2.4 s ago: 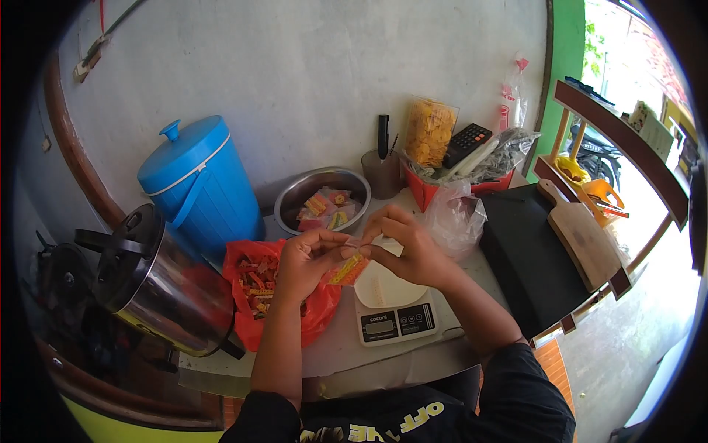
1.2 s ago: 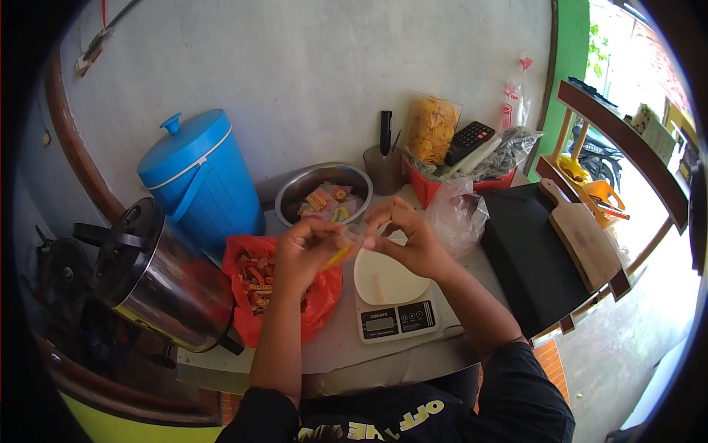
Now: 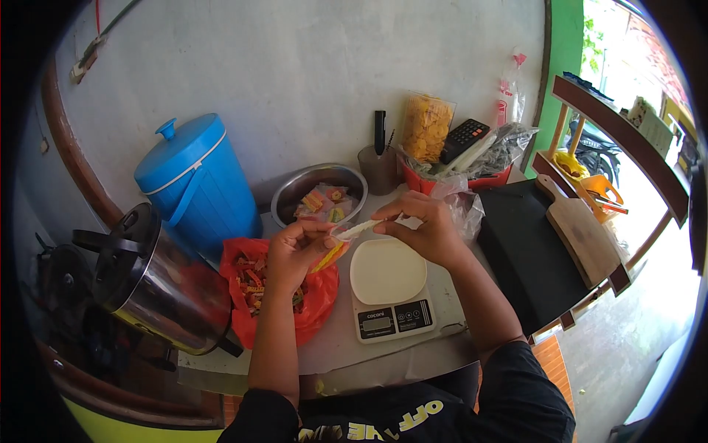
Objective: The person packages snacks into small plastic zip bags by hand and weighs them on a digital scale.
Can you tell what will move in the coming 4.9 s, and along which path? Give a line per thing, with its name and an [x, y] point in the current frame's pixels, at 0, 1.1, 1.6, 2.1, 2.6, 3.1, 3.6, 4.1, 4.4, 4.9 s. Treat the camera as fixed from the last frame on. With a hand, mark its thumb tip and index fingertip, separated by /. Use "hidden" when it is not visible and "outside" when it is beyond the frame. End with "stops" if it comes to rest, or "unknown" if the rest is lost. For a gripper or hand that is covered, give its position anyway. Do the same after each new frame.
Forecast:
small clear zip bag: [330, 253] [341, 245] [361, 246] [362, 252] [354, 255] [349, 250] [343, 274] [304, 203] [304, 203] hidden
left hand: [333, 240]/[330, 226] [331, 227]/[329, 218] [342, 236]/[341, 233] [347, 238]/[341, 238] [347, 246]/[340, 245] [339, 241]/[335, 241] [330, 267]/[324, 259] [243, 241]/[245, 223] [252, 241]/[251, 222] [272, 244]/[271, 226]
right hand: [381, 230]/[379, 216] [363, 242]/[361, 217] [368, 233]/[372, 204] [365, 237]/[367, 206] [360, 245]/[358, 217] [363, 243]/[362, 236] [351, 272]/[346, 262] [383, 211]/[383, 185] [462, 178]/[460, 166] [453, 236]/[451, 223]

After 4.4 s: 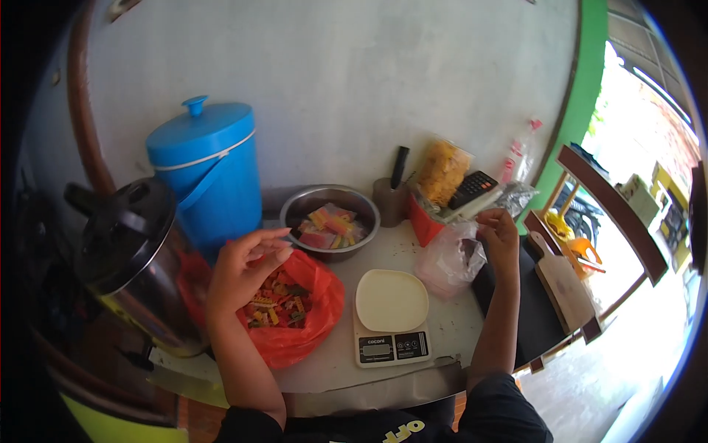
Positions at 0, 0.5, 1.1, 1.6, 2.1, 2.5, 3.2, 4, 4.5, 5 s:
small clear zip bag: hidden hidden [452, 215] [383, 249] [247, 218] [263, 245] [273, 263] [251, 246] [255, 246] [260, 248]
green snack stick: hidden hidden hidden hidden hidden hidden [293, 231] [247, 261] [247, 264] [254, 267]
orange snack stick: hidden hidden hidden hidden hidden hidden hidden hidden [296, 234] [281, 235]
left hand: [287, 252]/[285, 231] [307, 259]/[305, 240] [362, 268]/[357, 243] [374, 261]/[367, 250] [231, 220]/[231, 210] [253, 232]/[247, 220] [274, 251]/[267, 238] [245, 233]/[242, 226] [255, 236]/[248, 224] [262, 241]/[256, 224]
right hand: [481, 228]/[481, 216] [450, 276]/[449, 264] [473, 220]/[476, 212] [385, 264]/[387, 246] [327, 303]/[317, 293] [296, 302]/[292, 294] [297, 234]/[301, 213] [286, 302]/[275, 290] [301, 250]/[296, 222] [287, 240]/[289, 219]

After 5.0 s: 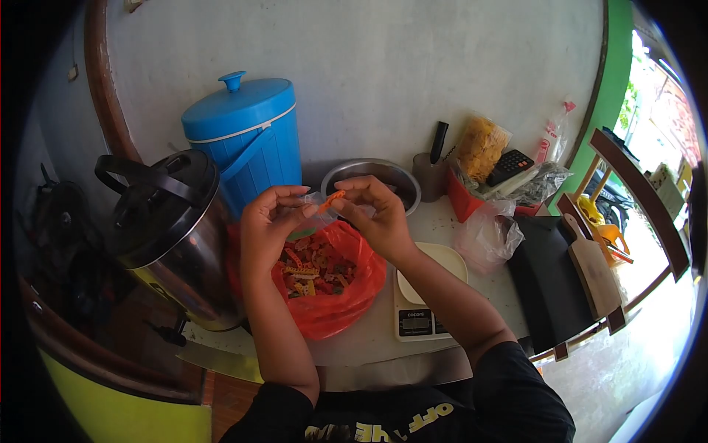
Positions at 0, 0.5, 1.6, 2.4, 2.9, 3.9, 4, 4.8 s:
small clear zip bag: [309, 215] [297, 213] [298, 214] [312, 223] [313, 224] [422, 239] stops
green snack stick: [302, 234] [289, 231] [292, 235] [312, 242] [311, 244] [432, 246] stops
orange snack stick: [331, 202] hidden [304, 218] hidden hidden hidden hidden hidden
yellow and white snack sticks: hidden hidden [347, 188] [334, 208] [312, 228] [419, 243] [424, 242] [420, 238]
left hand: [312, 207]/[304, 190] [298, 203]/[292, 190] [296, 201]/[291, 183] [310, 210]/[309, 196] [312, 198]/[312, 197] [412, 221]/[407, 222] [416, 223]/[409, 225] [411, 226]/[399, 223]
right hand: [337, 206]/[339, 186] [326, 217]/[318, 206] [369, 194]/[359, 185] [357, 203]/[347, 192] [338, 222]/[334, 207] [433, 223]/[436, 215] [435, 222]/[438, 215] [439, 226]/[444, 217]

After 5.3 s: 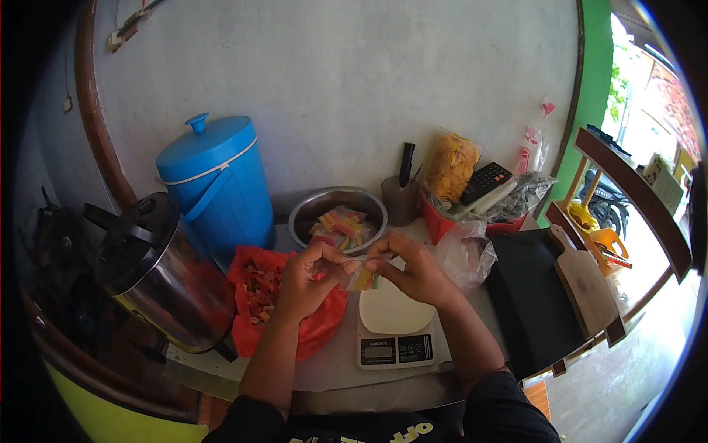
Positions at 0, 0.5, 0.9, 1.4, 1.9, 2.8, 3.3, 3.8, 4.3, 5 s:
small clear zip bag: [362, 275] [368, 283] [383, 285] [386, 304] [390, 297] [388, 304] [391, 301] [390, 309] [400, 313] [400, 312]
green snack stick: [374, 281] [380, 288] [394, 292] [397, 308] [400, 301] [399, 310] [401, 307] [400, 314] [411, 320] [410, 317]
yellow and white snack sticks: [360, 278] [365, 288] [380, 290] [384, 306] [389, 299] [385, 306] [386, 303] [385, 311] [396, 313] [396, 312]
left hand: [349, 266]/[342, 264] [354, 274]/[346, 271] [370, 276]/[361, 272] [373, 292]/[365, 285] [376, 290]/[373, 281] [377, 287]/[370, 278] [376, 285]/[369, 277] [372, 288]/[367, 282] [385, 299]/[375, 291] [384, 297]/[377, 290]
right hand: [371, 265]/[375, 256] [372, 269]/[373, 261] [384, 272]/[385, 264] [388, 287]/[388, 281] [398, 284]/[397, 279] [397, 291]/[397, 284] [401, 285]/[401, 278] [398, 293]/[394, 286] [407, 300]/[401, 293] [407, 297]/[400, 291]

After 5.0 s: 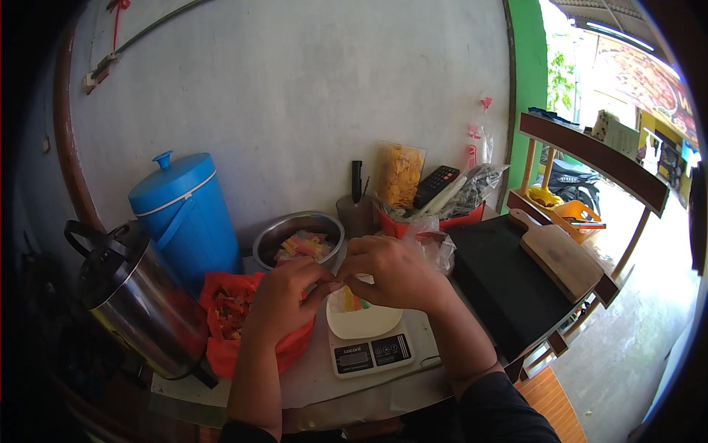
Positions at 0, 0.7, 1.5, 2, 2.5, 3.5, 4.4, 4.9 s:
small clear zip bag: [353, 298] [347, 297] [345, 297] [344, 297] [345, 298] [340, 297] [315, 232] [293, 243]
yellow and white snack sticks: [348, 299] [344, 298] [343, 298] [342, 298] [345, 300] [340, 300] [319, 241] hidden
left hand: [335, 286]/[328, 281] [333, 286]/[325, 281] [332, 286]/[324, 281] [332, 287]/[324, 280] [334, 290]/[325, 283] [331, 288]/[323, 282] [225, 259]/[222, 253] [243, 263]/[238, 254]
right hand: [355, 281]/[347, 275] [349, 279]/[343, 276] [349, 279]/[345, 275] [348, 280]/[344, 276] [351, 281]/[350, 275] [348, 280]/[343, 276] [350, 230]/[347, 220] [426, 243]/[431, 239]

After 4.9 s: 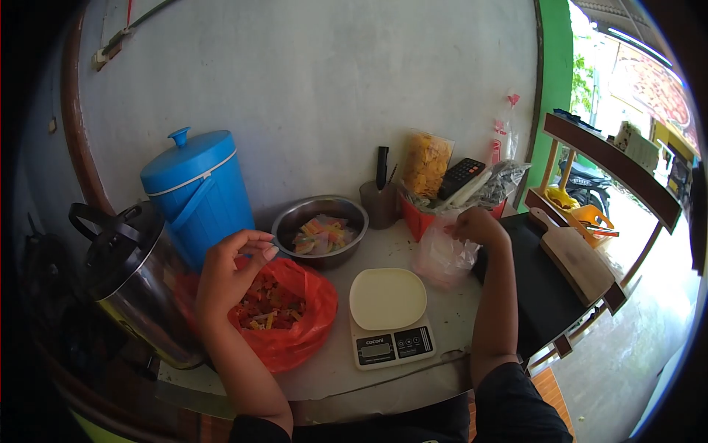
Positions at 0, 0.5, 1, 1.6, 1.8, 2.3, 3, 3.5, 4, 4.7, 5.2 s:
small clear zip bag: hidden hidden [457, 203] [355, 225] [356, 253] [348, 271] [303, 258] [231, 253] [222, 255] stops
left hand: [273, 251]/[267, 241] [284, 254]/[279, 242] [300, 256]/[296, 243] [332, 239]/[328, 237] [338, 249]/[332, 247] [339, 254]/[331, 242] [299, 243]/[283, 242] [232, 231]/[217, 235] [221, 237]/[207, 240] stops
right hand: [453, 236]/[457, 232] [451, 241]/[448, 234] [473, 194]/[471, 190] [366, 240]/[367, 209] [366, 241]/[362, 224] [364, 247]/[357, 234] [345, 265]/[339, 241] [293, 314]/[278, 305] [260, 302]/[258, 299] [245, 295]/[241, 284] [321, 278]/[313, 266]

